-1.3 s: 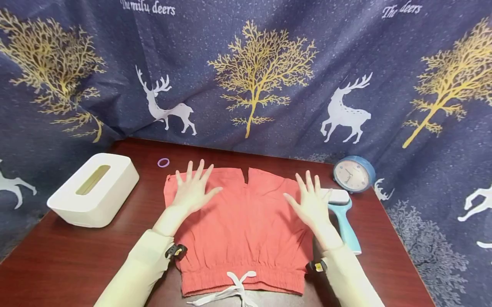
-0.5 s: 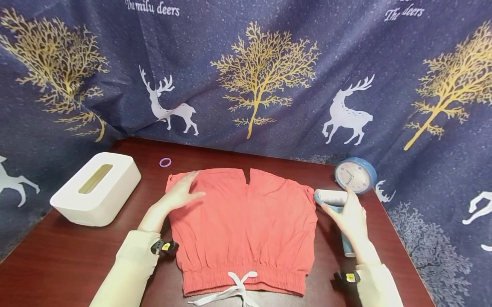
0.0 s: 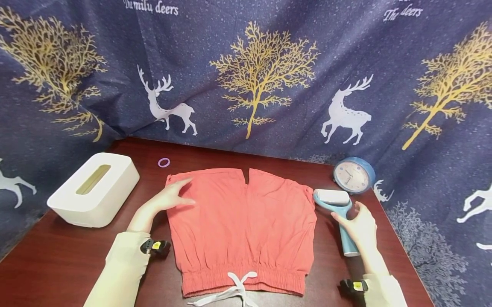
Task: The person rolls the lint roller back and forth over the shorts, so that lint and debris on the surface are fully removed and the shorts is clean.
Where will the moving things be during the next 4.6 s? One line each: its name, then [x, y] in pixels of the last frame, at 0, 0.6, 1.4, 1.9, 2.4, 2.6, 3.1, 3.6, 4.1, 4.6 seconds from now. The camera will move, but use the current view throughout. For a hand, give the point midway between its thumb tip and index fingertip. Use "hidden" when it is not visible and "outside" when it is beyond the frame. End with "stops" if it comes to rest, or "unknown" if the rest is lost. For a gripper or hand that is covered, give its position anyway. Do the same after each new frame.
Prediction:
blue lint roller with white roll: [340, 211] [340, 211] [340, 211] [344, 207] [330, 188] [319, 180] [282, 169] [249, 169] [214, 176] [196, 182]
left hand: [192, 192] [186, 195] [178, 202] [177, 198] [174, 195] stops
right hand: [347, 209] [342, 217] [344, 219] [349, 214] [336, 195] [324, 186] [288, 174] [254, 173] [218, 180] [200, 186]

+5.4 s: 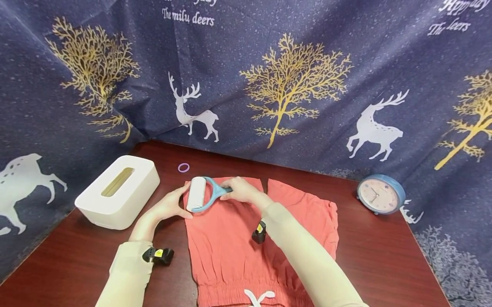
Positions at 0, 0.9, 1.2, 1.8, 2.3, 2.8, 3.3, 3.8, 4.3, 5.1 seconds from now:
blue lint roller with white roll: [218, 191] [222, 192] [228, 192] [242, 193] [260, 195] [269, 197] [276, 199] [281, 200] [282, 199] [276, 197]
right hand: [218, 195] [223, 195] [228, 196] [243, 196] [261, 198] [270, 200] [276, 202] [282, 204] [283, 202] [275, 199]

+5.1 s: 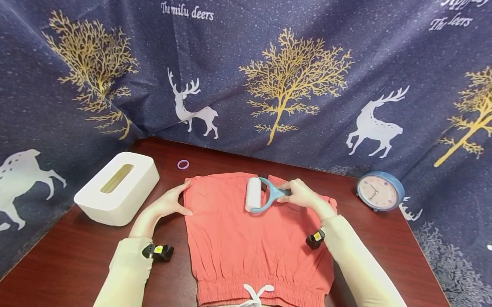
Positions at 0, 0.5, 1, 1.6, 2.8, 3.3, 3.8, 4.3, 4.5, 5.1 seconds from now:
blue lint roller with white roll: [275, 194] [268, 188] [255, 188] [230, 189] [222, 201] [223, 204] [224, 208] [232, 208] [240, 209] [257, 212]
right hand: [275, 196] [269, 192] [256, 191] [231, 193] [222, 203] [224, 207] [224, 212] [233, 211] [241, 212] [258, 216]

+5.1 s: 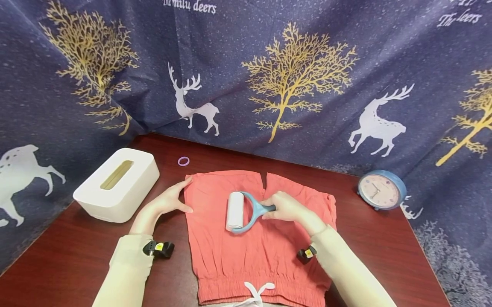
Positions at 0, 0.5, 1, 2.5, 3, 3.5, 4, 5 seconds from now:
blue lint roller with white roll: [258, 210] [267, 211] [273, 213] [283, 210] [273, 205] [252, 204] [233, 211] [228, 222]
right hand: [259, 214] [267, 215] [272, 217] [283, 215] [273, 209] [252, 208] [233, 215] [228, 226]

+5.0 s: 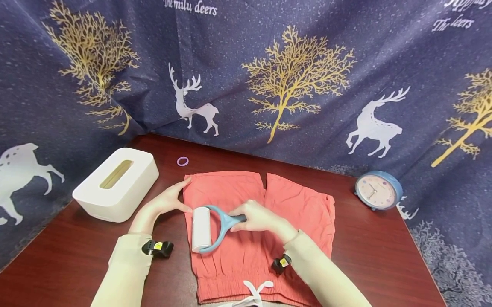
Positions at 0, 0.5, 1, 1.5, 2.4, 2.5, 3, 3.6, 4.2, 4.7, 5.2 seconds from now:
blue lint roller with white roll: [228, 222] [230, 223] [235, 224] [246, 226] [273, 231] [276, 231] [289, 234] [311, 242] [331, 250] [341, 254] [345, 254]
right hand: [227, 225] [230, 229] [234, 229] [247, 232] [273, 237] [275, 238] [289, 240] [312, 250] [331, 258] [342, 263] [345, 263]

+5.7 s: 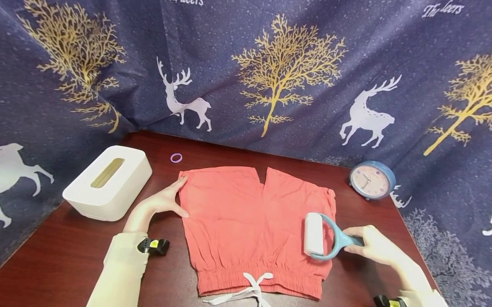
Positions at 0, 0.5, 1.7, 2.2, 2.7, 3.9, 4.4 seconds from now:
blue lint roller with white roll: [341, 240] [329, 232] [262, 224] [238, 226] [240, 220] [278, 204] [291, 201]
right hand: [342, 246] [328, 238] [263, 231] [239, 233] [241, 226] [277, 210] [292, 208]

